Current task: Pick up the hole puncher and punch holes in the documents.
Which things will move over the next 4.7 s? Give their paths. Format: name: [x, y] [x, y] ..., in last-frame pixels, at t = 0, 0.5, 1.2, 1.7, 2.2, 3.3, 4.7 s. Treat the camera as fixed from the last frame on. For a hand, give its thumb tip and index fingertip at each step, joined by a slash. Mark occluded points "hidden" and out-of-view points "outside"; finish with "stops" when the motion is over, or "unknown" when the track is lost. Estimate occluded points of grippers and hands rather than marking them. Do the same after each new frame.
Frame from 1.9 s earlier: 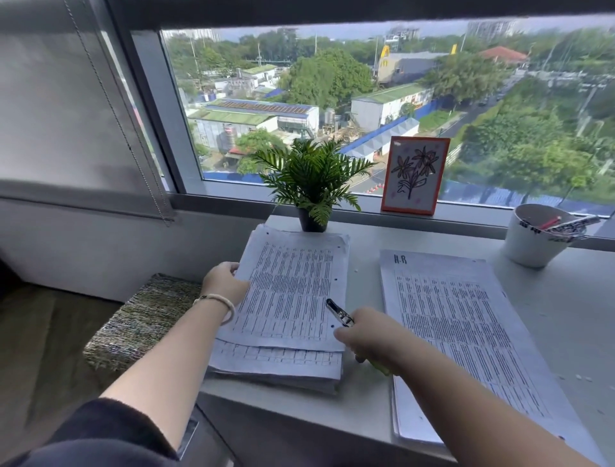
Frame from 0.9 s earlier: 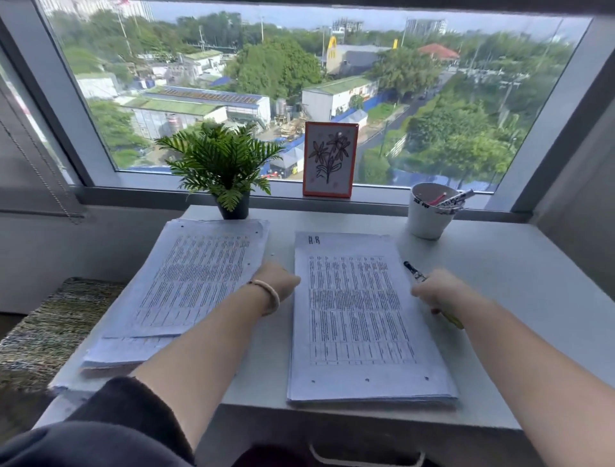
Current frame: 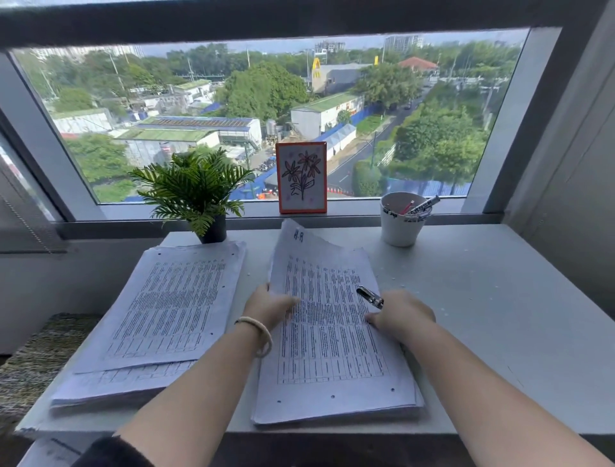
hole puncher with yellow-green handles: [379, 304] [412, 283] [431, 280] [426, 276] [431, 287] [421, 287] [418, 323]
printed paper sheets marked H-R: [327, 318] [343, 308] [356, 332] [352, 334] [349, 336] [358, 338] [345, 347]
left hand: [304, 302]/[289, 296] [303, 299]/[305, 294] [321, 315]/[318, 317] [320, 316]/[320, 315] [318, 317]/[319, 313] [393, 276]/[389, 260] [381, 288]/[409, 265]
right hand: [363, 312]/[381, 310] [389, 283]/[390, 286] [429, 255]/[438, 291] [427, 260]/[429, 290] [424, 265]/[425, 297] [418, 262]/[424, 285] [415, 297]/[422, 316]

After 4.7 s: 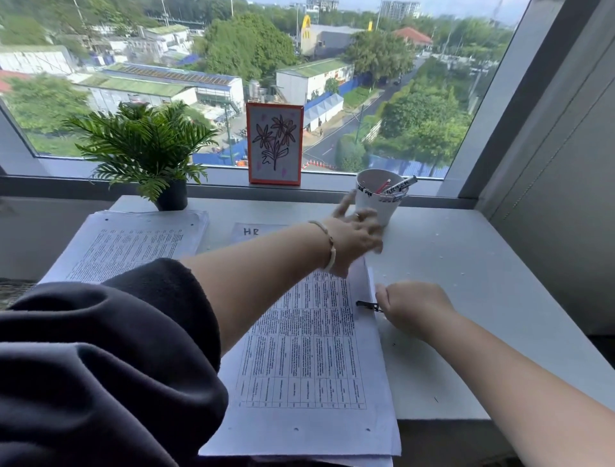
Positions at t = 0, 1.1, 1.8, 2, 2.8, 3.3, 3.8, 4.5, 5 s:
hole puncher with yellow-green handles: [381, 308] [394, 349] [395, 359] [395, 365] [432, 355] [413, 352] [300, 392] [160, 332] [184, 310]
printed paper sheets marked H-R: [303, 332] [305, 320] [312, 328] [313, 336] [307, 338] [307, 334] [266, 310] [85, 300] [111, 286]
left hand: [347, 270]/[378, 248] [344, 259]/[340, 256] [373, 336]/[367, 322] [369, 351]/[364, 327] [369, 355]/[366, 333] [343, 297]/[342, 257] [207, 324]/[225, 343] [5, 340]/[19, 311] [37, 310]/[15, 284]
right hand: [381, 281]/[386, 300] [397, 322]/[408, 342] [386, 324]/[402, 346] [387, 327]/[404, 353] [384, 336]/[409, 366] [375, 355]/[368, 346] [282, 389]/[266, 325] [137, 337]/[141, 326] [162, 306]/[167, 307]

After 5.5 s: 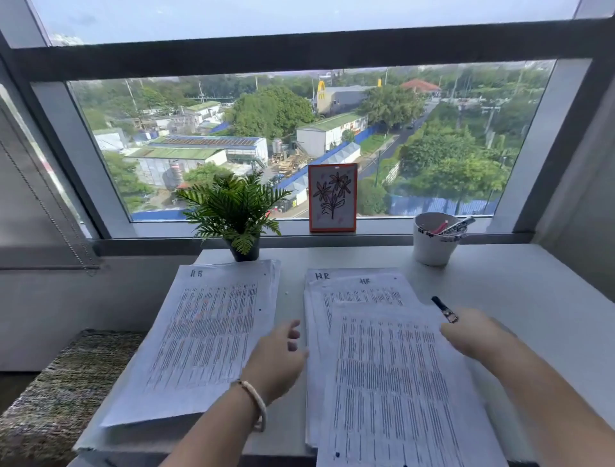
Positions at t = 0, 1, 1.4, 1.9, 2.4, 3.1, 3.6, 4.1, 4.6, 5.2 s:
hole puncher with yellow-green handles: [452, 318] [462, 340] [439, 346] [438, 337] [435, 333] [459, 327] [439, 339] [436, 339] [433, 340] [456, 325]
printed paper bundle marked HR: [389, 376] [388, 351] [386, 353] [383, 349] [382, 340] [385, 333] [386, 342] [385, 342] [386, 343] [383, 317]
left hand: [305, 345]/[299, 317] [337, 326]/[328, 330] [338, 326]/[316, 311] [336, 324]/[310, 306] [332, 330]/[331, 331] [327, 335]/[323, 328] [334, 331]/[309, 303] [332, 330]/[307, 306] [335, 326]/[326, 299] [335, 320]/[332, 318]
right hand: [448, 331]/[456, 337] [443, 344]/[430, 337] [426, 354]/[428, 356] [421, 343]/[426, 343] [423, 342]/[434, 343] [433, 325]/[423, 327] [421, 343]/[417, 338] [421, 349]/[421, 345] [422, 348]/[426, 351] [437, 325]/[421, 323]

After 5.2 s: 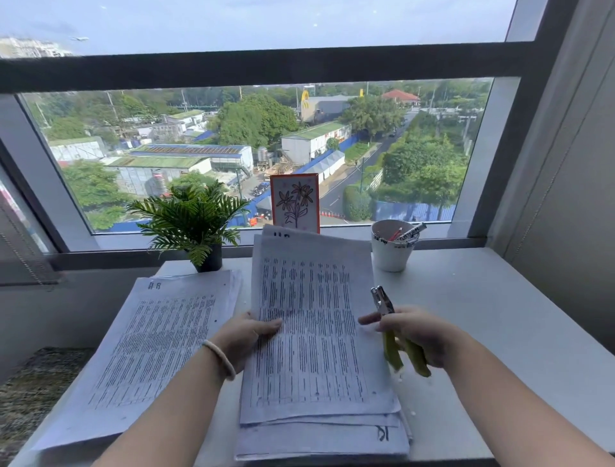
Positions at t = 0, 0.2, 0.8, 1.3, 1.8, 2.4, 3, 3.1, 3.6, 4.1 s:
hole puncher with yellow-green handles: [394, 329] [395, 320] [393, 336] [389, 248] [382, 272] [380, 272] [414, 289] [425, 308] [406, 310] [400, 320]
printed paper bundle marked HR: [315, 325] [321, 328] [318, 344] [315, 235] [313, 254] [311, 261] [327, 292] [326, 321] [335, 366] [332, 367]
left hand: [281, 329]/[280, 328] [292, 324]/[292, 327] [309, 327]/[296, 327] [289, 248]/[290, 243] [282, 265]/[281, 261] [291, 279]/[289, 274] [295, 298]/[294, 296] [297, 325]/[297, 324] [311, 370]/[313, 372] [304, 342]/[310, 350]
right hand: [377, 330]/[363, 329] [380, 321]/[364, 322] [377, 338]/[358, 337] [378, 252]/[357, 245] [376, 276]/[355, 267] [378, 280]/[354, 273] [396, 295]/[384, 297] [408, 313]/[398, 317] [392, 314]/[392, 315] [371, 315]/[382, 325]

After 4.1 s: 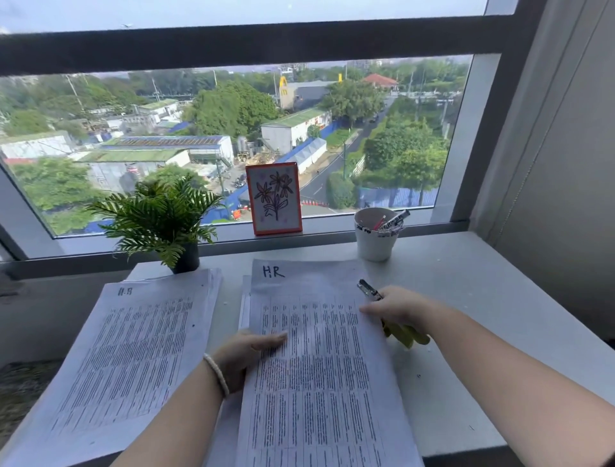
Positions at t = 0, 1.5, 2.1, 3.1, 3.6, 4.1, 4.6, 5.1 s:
printed paper bundle marked HR: [319, 366] [317, 378] [316, 378] [316, 376] [314, 386] [344, 388] [337, 393] [336, 391]
left hand: [288, 343]/[296, 350] [282, 351]/[287, 349] [284, 354]/[287, 354] [282, 354]/[286, 354] [292, 327]/[253, 287] [355, 312]/[354, 290] [354, 310]/[352, 292] [358, 308]/[358, 293]
right hand: [357, 309]/[369, 317] [360, 318]/[406, 322] [362, 322]/[407, 326] [362, 317]/[400, 326] [362, 314]/[403, 321] [363, 327]/[401, 330] [360, 330]/[398, 330] [362, 329]/[404, 323]

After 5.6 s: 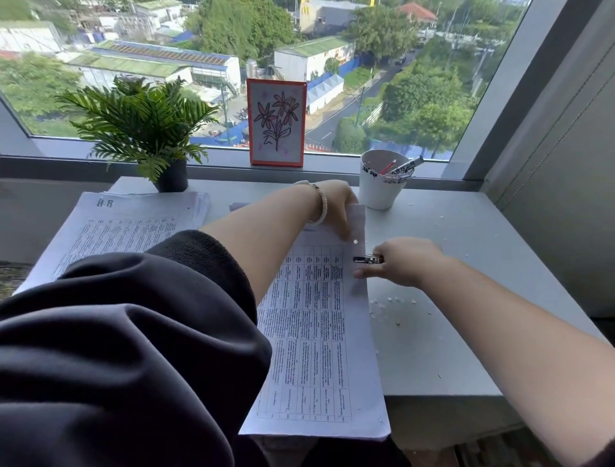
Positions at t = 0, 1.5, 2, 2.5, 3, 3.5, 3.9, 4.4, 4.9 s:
hole puncher with yellow-green handles: [379, 259] [372, 300] [373, 302] [378, 290] [397, 300] [385, 322] [385, 335] [386, 337] [387, 342]
printed paper bundle marked HR: [312, 318] [306, 317] [306, 317] [296, 305] [295, 295] [292, 285] [292, 279] [301, 322] [305, 327]
left hand: [353, 241]/[349, 228] [340, 303]/[337, 292] [349, 285]/[348, 268] [334, 284]/[332, 273] [335, 266]/[330, 253] [338, 257]/[333, 247] [330, 254]/[324, 245] [366, 331]/[365, 307] [359, 331]/[356, 321]
right hand: [350, 271]/[387, 271] [345, 318]/[390, 308] [343, 315]/[389, 309] [385, 296]/[388, 300] [369, 303]/[407, 308] [369, 300]/[405, 330] [373, 310]/[403, 336] [384, 307]/[401, 331] [389, 314]/[402, 336]

